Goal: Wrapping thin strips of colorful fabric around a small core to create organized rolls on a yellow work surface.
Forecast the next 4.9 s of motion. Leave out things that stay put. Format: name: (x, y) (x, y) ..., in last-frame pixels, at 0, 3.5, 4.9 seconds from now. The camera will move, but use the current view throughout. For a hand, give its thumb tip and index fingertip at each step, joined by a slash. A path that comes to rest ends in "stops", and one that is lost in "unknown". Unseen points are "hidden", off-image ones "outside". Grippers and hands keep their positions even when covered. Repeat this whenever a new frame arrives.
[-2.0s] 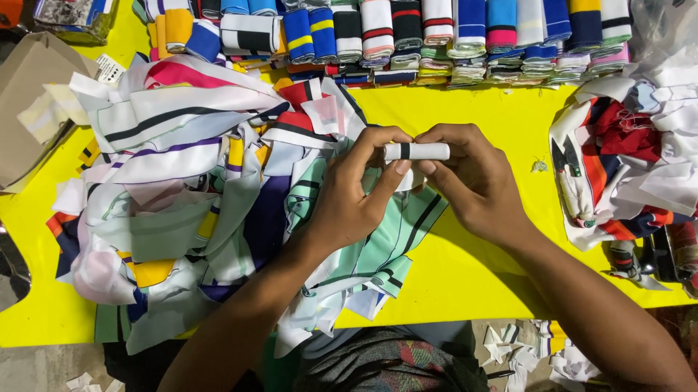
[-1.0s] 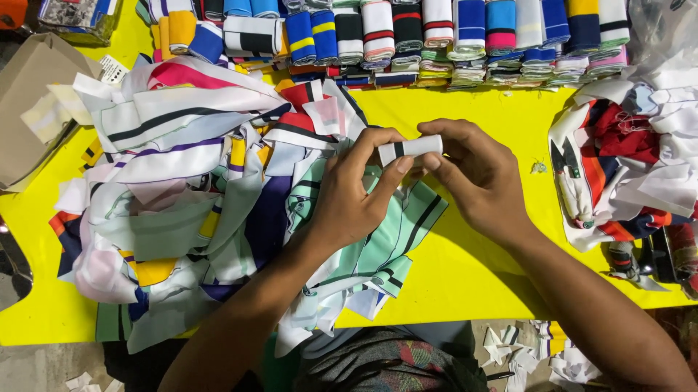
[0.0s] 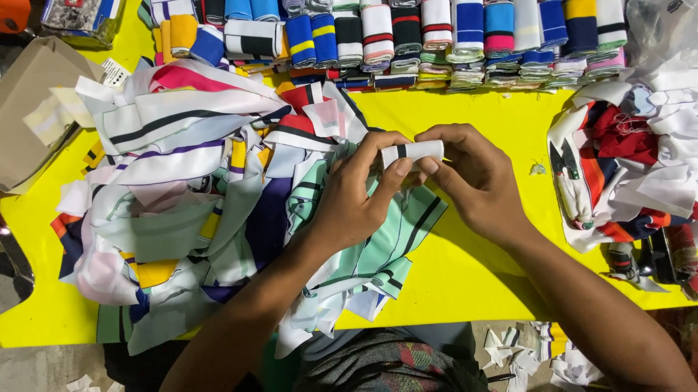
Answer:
left hand: (400, 159)/(409, 142) (380, 74)/(382, 15) (388, 165)/(390, 148)
right hand: (429, 164)/(419, 134) (412, 6)/(398, 15) (500, 241)/(498, 240)

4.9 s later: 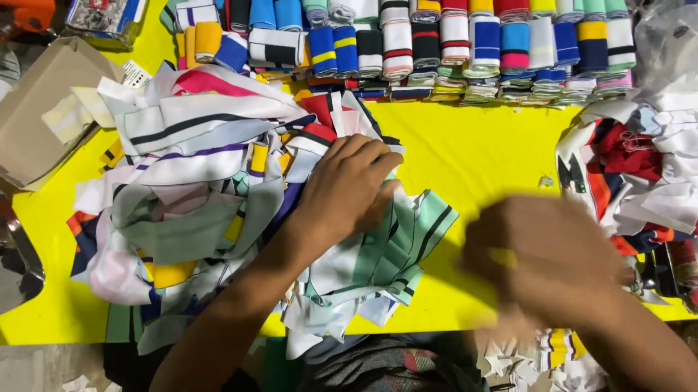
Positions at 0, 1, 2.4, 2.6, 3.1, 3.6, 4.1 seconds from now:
long white fabric strip with black stripe: (207, 119) (207, 119) (461, 169) (474, 160) (553, 174) (582, 156) (566, 137)
left hand: (397, 179)/(399, 162) (382, 162)/(394, 156) (448, 152)/(463, 124) (495, 148)/(523, 117) (478, 209)/(485, 127) (424, 159)/(421, 151) (393, 172)/(395, 151)
right hand: (505, 258)/(503, 256) (425, 178)/(407, 177) (601, 211)/(581, 210) (490, 174)/(490, 124) (582, 194)/(550, 164) (692, 146)/(667, 131) outside/(672, 98)

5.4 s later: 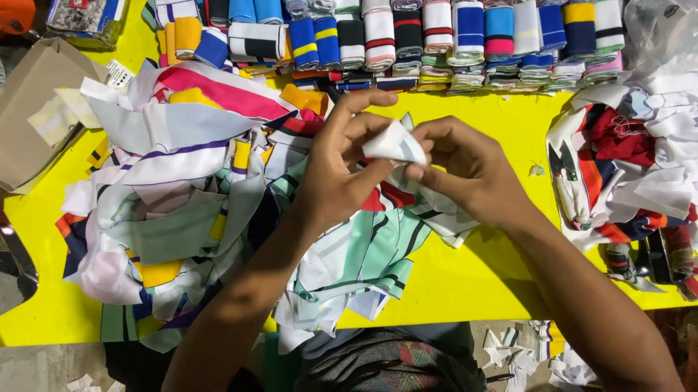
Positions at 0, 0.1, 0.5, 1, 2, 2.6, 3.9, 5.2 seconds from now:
long white fabric strip with black stripe: (401, 152) (406, 153) (417, 147) (413, 154) (412, 168) stops
left hand: (403, 163)/(391, 101) (401, 159)/(392, 107) (406, 154)/(401, 122) (408, 153)/(403, 151) (383, 151)/(401, 144) (399, 146)/(404, 145) (402, 146)/(411, 149) (393, 155)/(407, 149)
right hand: (411, 176)/(408, 145) (407, 178)/(403, 155) (420, 155)/(416, 142) (423, 156)/(414, 141) (441, 156)/(419, 137) (429, 146)/(421, 131) (430, 147)/(422, 140) (430, 158)/(425, 144)

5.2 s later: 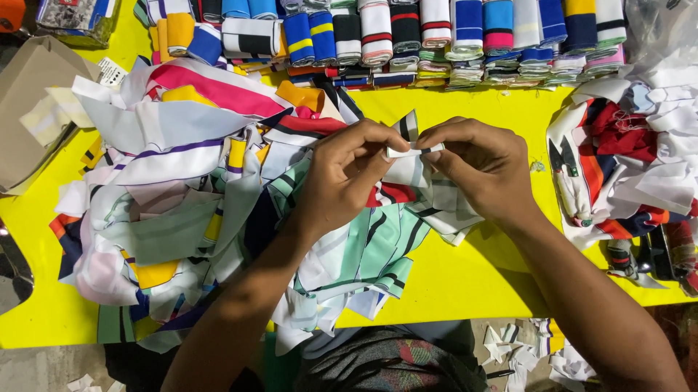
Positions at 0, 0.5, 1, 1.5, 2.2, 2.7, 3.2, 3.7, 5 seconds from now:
long white fabric strip with black stripe: (414, 166) (413, 162) (414, 159) (412, 158) (410, 156) (412, 154) (413, 153) (415, 161) (412, 147)
right hand: (429, 154)/(423, 140) (432, 151)/(423, 143) (418, 158)/(420, 131) (422, 154)/(415, 138) (421, 152)/(412, 137) (419, 148)/(412, 132) (426, 150)/(421, 131) (447, 147)/(422, 135) (423, 146)/(419, 128)

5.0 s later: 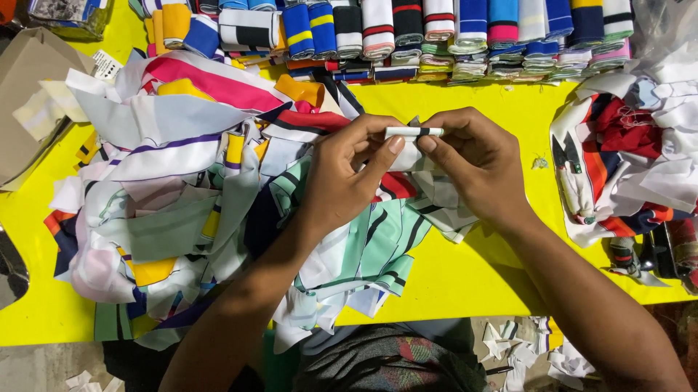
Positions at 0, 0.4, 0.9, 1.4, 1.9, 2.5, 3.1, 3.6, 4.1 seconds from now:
long white fabric strip with black stripe: (414, 144) (414, 150) (411, 147) (413, 145) (415, 143) (417, 148) (435, 142) (500, 107) (526, 88)
left hand: (396, 144)/(403, 132) (392, 146)/(411, 134) (400, 149)/(409, 127) (404, 148)/(406, 135) (394, 140)/(408, 127) (399, 149)/(411, 132) (421, 170)/(417, 151) (433, 198)/(422, 190) (431, 200)/(430, 165)
right hand: (426, 143)/(422, 124) (432, 144)/(427, 129) (425, 144)/(421, 107) (421, 144)/(417, 125) (429, 138)/(424, 119) (428, 147)/(418, 118) (453, 136)/(454, 121) (575, 55)/(597, 47) (638, 30)/(658, 17)

